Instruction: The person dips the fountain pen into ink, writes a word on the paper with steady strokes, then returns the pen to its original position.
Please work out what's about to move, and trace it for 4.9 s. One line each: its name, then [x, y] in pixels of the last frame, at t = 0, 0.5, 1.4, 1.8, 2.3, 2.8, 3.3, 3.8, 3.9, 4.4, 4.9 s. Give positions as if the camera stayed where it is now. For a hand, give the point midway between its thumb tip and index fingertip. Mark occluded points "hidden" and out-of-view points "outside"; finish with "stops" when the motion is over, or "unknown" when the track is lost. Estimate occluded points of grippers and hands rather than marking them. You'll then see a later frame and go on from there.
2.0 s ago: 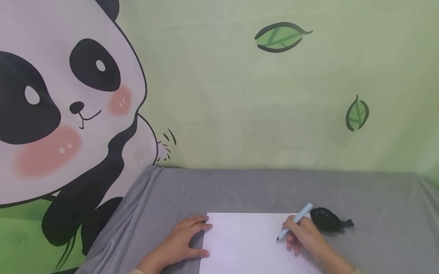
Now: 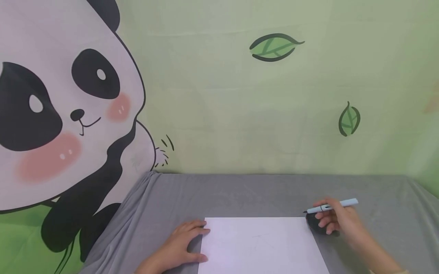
light blue fountain pen: [331, 206] [346, 208] [357, 219] [357, 223] [358, 232] [355, 237] [350, 238] stops
right hand: [308, 196] [323, 199] [341, 206] [341, 212] [343, 220] [343, 227] [340, 232] stops

